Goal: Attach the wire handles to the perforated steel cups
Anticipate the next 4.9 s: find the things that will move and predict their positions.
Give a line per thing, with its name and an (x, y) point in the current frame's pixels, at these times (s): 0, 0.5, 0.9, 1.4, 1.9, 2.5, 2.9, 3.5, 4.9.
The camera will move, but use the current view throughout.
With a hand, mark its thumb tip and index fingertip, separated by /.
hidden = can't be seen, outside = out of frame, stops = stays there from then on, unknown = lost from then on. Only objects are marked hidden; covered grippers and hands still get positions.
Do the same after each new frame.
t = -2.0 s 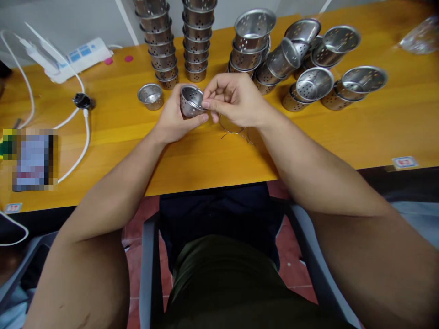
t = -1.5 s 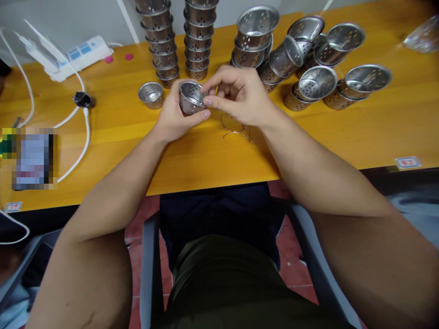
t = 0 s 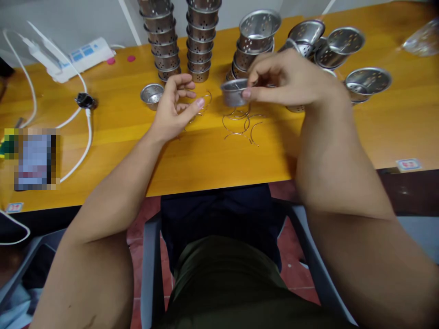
perforated steel cup: (235, 92) (262, 99) (257, 102) (270, 92) (277, 88) stops
perforated steel cup: (152, 96) (152, 96) (152, 96) (152, 96) (152, 96) (152, 96) (152, 96) (152, 96) (183, 90)
leaning stack of steel cups: (254, 46) (254, 46) (254, 46) (254, 46) (252, 47) (262, 45) (259, 48) (260, 46) (265, 42)
left hand: (201, 105)/(191, 80) (200, 106)/(194, 87) (195, 112)/(191, 88) (200, 106)/(193, 92) (199, 107)/(193, 94) (200, 101)/(192, 90) (200, 100)/(192, 92) (194, 100)/(189, 89) (201, 101)/(177, 56)
right hand: (239, 97)/(253, 96) (265, 112)/(267, 101) (259, 108)/(253, 103) (267, 97)/(257, 94) (216, 97)/(212, 86) (218, 98)/(217, 76) (220, 105)/(228, 78) (251, 62)/(263, 13) unknown

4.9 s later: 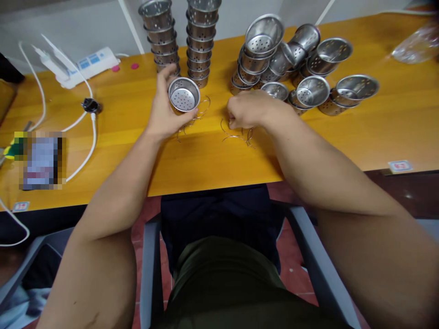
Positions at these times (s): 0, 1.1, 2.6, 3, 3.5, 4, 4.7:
perforated steel cup: (184, 96) (191, 100) (203, 112) (200, 112) (196, 110) stops
curved wire handle: hidden (230, 92) (205, 111) (202, 112) (198, 116) stops
left hand: (201, 106)/(178, 65) (201, 121)/(189, 84) (217, 137)/(205, 101) (216, 131)/(205, 105) (211, 134)/(201, 102) (211, 126)/(200, 103) (213, 131)/(202, 100)

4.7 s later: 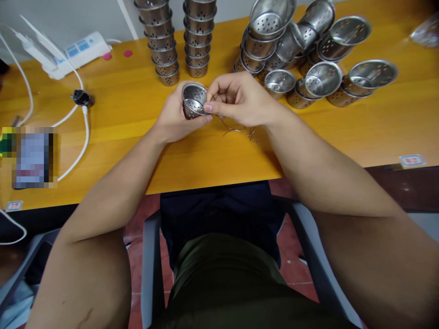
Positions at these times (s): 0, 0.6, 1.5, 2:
perforated steel cup: (195, 101) (187, 95) (214, 50) hidden
curved wire handle: (195, 109) (190, 99) hidden hidden
left hand: (212, 125)/(200, 91) (209, 101)/(191, 81) (183, 124)/(182, 74) (185, 112)/(175, 73)
right hand: (197, 118)/(206, 108) (197, 103)/(200, 98) (213, 86)/(228, 76) unknown

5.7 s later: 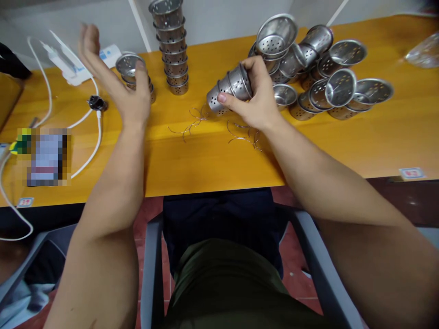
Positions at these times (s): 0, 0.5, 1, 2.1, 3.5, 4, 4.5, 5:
perforated steel cup: (230, 90) (212, 102) (213, 105) (167, 90) (173, 88) (175, 86) (189, 93) (201, 101)
perforated steel cup: (218, 99) (207, 108) (206, 112) (171, 106) (178, 111) (177, 110) (177, 108) (175, 106)
perforated steel cup: (241, 81) (224, 96) (226, 100) (234, 98) (228, 105) stops
curved wire handle: hidden hidden hidden hidden (228, 137) (227, 108) (221, 100) (215, 82)
left hand: (231, 104)/(224, 4) (216, 130)/(211, 94) (217, 144)/(211, 96) (168, 100)/(160, 87) (173, 104)/(167, 80) (187, 112)/(164, 69) (210, 106)/(194, 71) (220, 115)/(202, 85)
right hand: (214, 99)/(233, 77) (195, 117)/(203, 90) (197, 129)/(203, 90) (218, 116)/(223, 87) (229, 139)/(228, 136) (226, 122)/(228, 114) (216, 106)/(215, 104) (220, 87)/(213, 85)

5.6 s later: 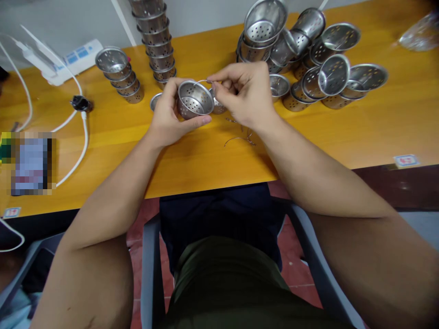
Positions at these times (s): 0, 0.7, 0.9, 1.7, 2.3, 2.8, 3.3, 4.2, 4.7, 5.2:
perforated steel cup: (195, 101) (200, 104) (200, 105) (191, 101) (192, 101) (190, 100) (187, 96) (206, 57) (270, 14) (270, 20)
curved wire handle: (202, 81) (200, 98) (200, 99) (194, 98) (194, 105) (193, 104) (190, 97) hidden hidden hidden
left hand: (208, 114)/(191, 88) (218, 120)/(200, 89) (218, 125)/(203, 92) (202, 126)/(196, 96) (203, 128)/(192, 88) (209, 110)/(192, 86) (206, 103)/(187, 83) (185, 112)/(182, 77) (199, 109)/(187, 81) (198, 99)/(189, 78)
right hand: (185, 116)/(191, 85) (208, 91)/(196, 92) (186, 106)/(191, 94) (197, 100)/(202, 102) (192, 112)/(205, 104) (192, 111)/(203, 97) (195, 101)/(199, 87) (207, 87)/(214, 80) (276, 51)/(272, 22) (232, 52)/(234, 31)

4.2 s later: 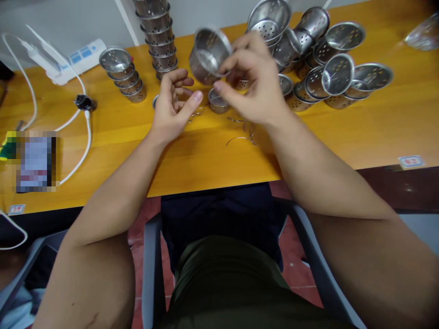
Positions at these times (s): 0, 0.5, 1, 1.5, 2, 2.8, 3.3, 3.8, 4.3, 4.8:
perforated steel cup: (209, 56) (274, 12) (274, 19) (282, 11) stops
perforated steel cup: (156, 103) (156, 103) (156, 103) (156, 103) (156, 103) (156, 103) (170, 103) (192, 99) (199, 109) (204, 117)
curved wire handle: hidden hidden hidden (200, 100) (200, 102) (205, 100) (201, 98) (207, 68) (203, 79) (207, 97)
left hand: (188, 112)/(185, 76) (201, 109)/(189, 80) (200, 98)/(192, 77) (192, 118)/(192, 109) (194, 121)/(195, 123) (199, 106)/(202, 107) (187, 110)/(169, 86) (209, 112)/(194, 83) (208, 125)/(205, 94) (213, 140)/(208, 103)
right hand: (210, 86)/(217, 79) (279, 50)/(276, 21) (235, 51)/(237, 30) (204, 113)/(202, 104) (199, 122)/(200, 119) (197, 112)/(204, 112) (201, 90)/(210, 93) (215, 74)/(219, 73) (200, 87)/(215, 86) (197, 104)/(209, 102)

